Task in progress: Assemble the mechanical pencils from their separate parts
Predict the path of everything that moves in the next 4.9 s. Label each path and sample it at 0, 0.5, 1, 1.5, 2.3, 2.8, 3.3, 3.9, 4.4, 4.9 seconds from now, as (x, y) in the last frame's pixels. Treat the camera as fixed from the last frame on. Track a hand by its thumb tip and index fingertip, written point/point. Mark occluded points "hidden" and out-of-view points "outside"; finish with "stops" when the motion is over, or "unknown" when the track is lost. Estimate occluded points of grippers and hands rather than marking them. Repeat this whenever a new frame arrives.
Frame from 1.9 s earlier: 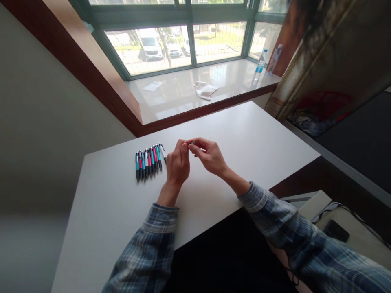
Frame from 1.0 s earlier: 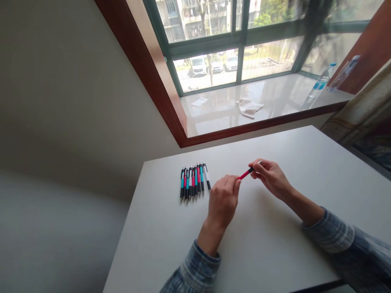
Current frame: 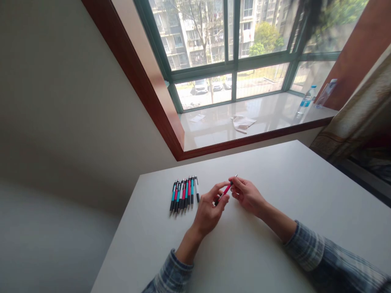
pink mechanical pencil: (226, 190) (231, 200) (218, 180) (201, 188) (204, 186) hidden hidden hidden hidden hidden
bunch of colored mechanical pencils: (184, 195) (184, 195) (184, 195) (193, 194) (199, 191) (197, 184) (201, 185) (202, 188) (199, 191) (199, 191)
left hand: (229, 197)/(231, 186) (244, 228)/(243, 222) (173, 192)/(167, 181) (183, 189)/(179, 177) (193, 184)/(194, 171) (194, 178)/(193, 167) (196, 182)/(197, 170) (199, 187)/(202, 178) (201, 211)/(198, 184) (197, 188)/(195, 183)
right hand: (233, 177)/(229, 182) (231, 183)/(226, 190) (227, 186)/(228, 184) (201, 201)/(198, 199) (201, 194)/(200, 184) (195, 186)/(193, 173) (202, 186)/(202, 175) (212, 185)/(205, 180) (214, 188)/(208, 184) (213, 185)/(209, 179)

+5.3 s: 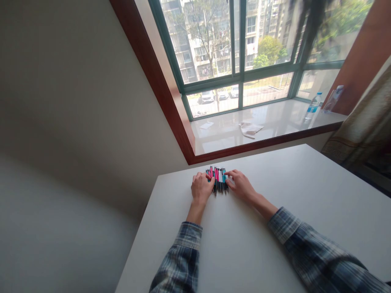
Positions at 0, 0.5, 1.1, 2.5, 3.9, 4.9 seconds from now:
pink mechanical pencil: (211, 174) (211, 172) (218, 194) (220, 196) (224, 200) (226, 200)
left hand: (212, 177)/(211, 181) (207, 180)/(207, 181) (208, 184)/(214, 183) (209, 184)/(216, 182) (210, 183)/(216, 177) (213, 187)/(216, 186)
right hand: (227, 179)/(223, 174) (229, 173)/(225, 171) (222, 199)/(220, 210) (220, 196)/(216, 205) (222, 193)/(215, 198) (223, 195)/(218, 200)

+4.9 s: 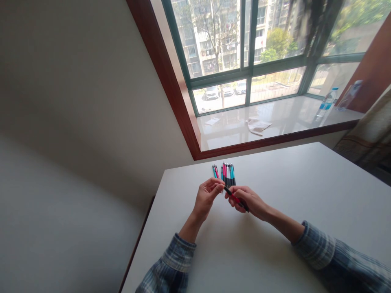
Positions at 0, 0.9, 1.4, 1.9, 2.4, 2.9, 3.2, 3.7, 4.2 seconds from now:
pink mechanical pencil: (236, 199) (237, 198) (235, 197) (236, 197) (237, 196) (236, 197) (233, 194) (226, 187) (228, 187)
left hand: (223, 185)/(225, 184) (224, 185)/(227, 178) (225, 185)/(224, 185) (218, 180)/(221, 180) (224, 185)/(226, 183) (224, 185)/(225, 184) (222, 183)/(222, 182) (210, 177)/(210, 176) (220, 183)/(222, 176)
right hand: (233, 194)/(227, 198) (234, 193)/(228, 197) (232, 193)/(226, 198) (230, 190)/(226, 198) (232, 185)/(228, 196) stops

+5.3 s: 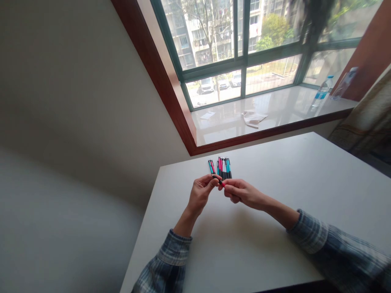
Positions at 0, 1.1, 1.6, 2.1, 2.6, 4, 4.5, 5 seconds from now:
pink mechanical pencil: (224, 185) (255, 158) (247, 171) (240, 179) (233, 183) (226, 183) stops
small metal pencil tip: hidden (241, 178) (232, 180) (223, 182) (214, 184) hidden hidden hidden
left hand: (219, 179)/(222, 180) (228, 188)/(229, 181) (229, 189)/(232, 186) (231, 186)/(230, 183) (215, 180)/(216, 179) (221, 178)/(223, 178) (221, 179)/(222, 176) (221, 179)/(219, 180)
right hand: (225, 185)/(221, 191) (248, 158)/(244, 162) (244, 175)/(247, 176) (227, 181)/(237, 188) (228, 176)/(232, 188) (226, 183)/(231, 191) stops

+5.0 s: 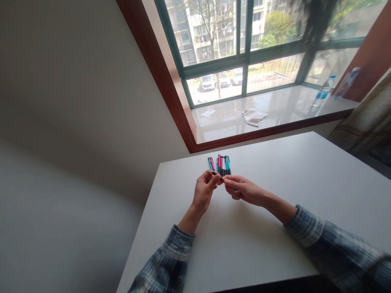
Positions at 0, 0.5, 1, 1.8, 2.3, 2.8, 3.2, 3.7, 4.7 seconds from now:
black pencil grip section: hidden hidden hidden (205, 170) (198, 169) (190, 176) (192, 174) (191, 171) (191, 171)
left hand: (220, 175)/(218, 177) (221, 175)/(219, 177) (221, 176)/(220, 176) (203, 166)/(209, 166) (203, 168)/(200, 175) (192, 175)/(193, 176) (195, 173)/(195, 174) (192, 169)/(192, 170) (192, 171)/(191, 170)
right hand: (225, 180)/(228, 187) (225, 180)/(228, 186) (225, 179)/(228, 187) (224, 183)/(220, 186) (225, 179)/(222, 182) (224, 178)/(222, 181) (223, 177)/(221, 180) (222, 179)/(220, 183) (223, 182)/(219, 185)

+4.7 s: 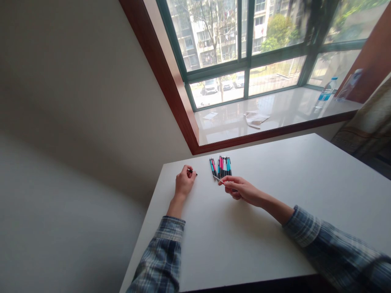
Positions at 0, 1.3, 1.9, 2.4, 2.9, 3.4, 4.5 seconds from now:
left hand: (194, 172)/(193, 172) (192, 174)/(193, 173) (191, 177)/(192, 173) (178, 173)/(184, 167) (180, 171)/(178, 160) (182, 173)/(182, 168) (186, 172)/(187, 170)

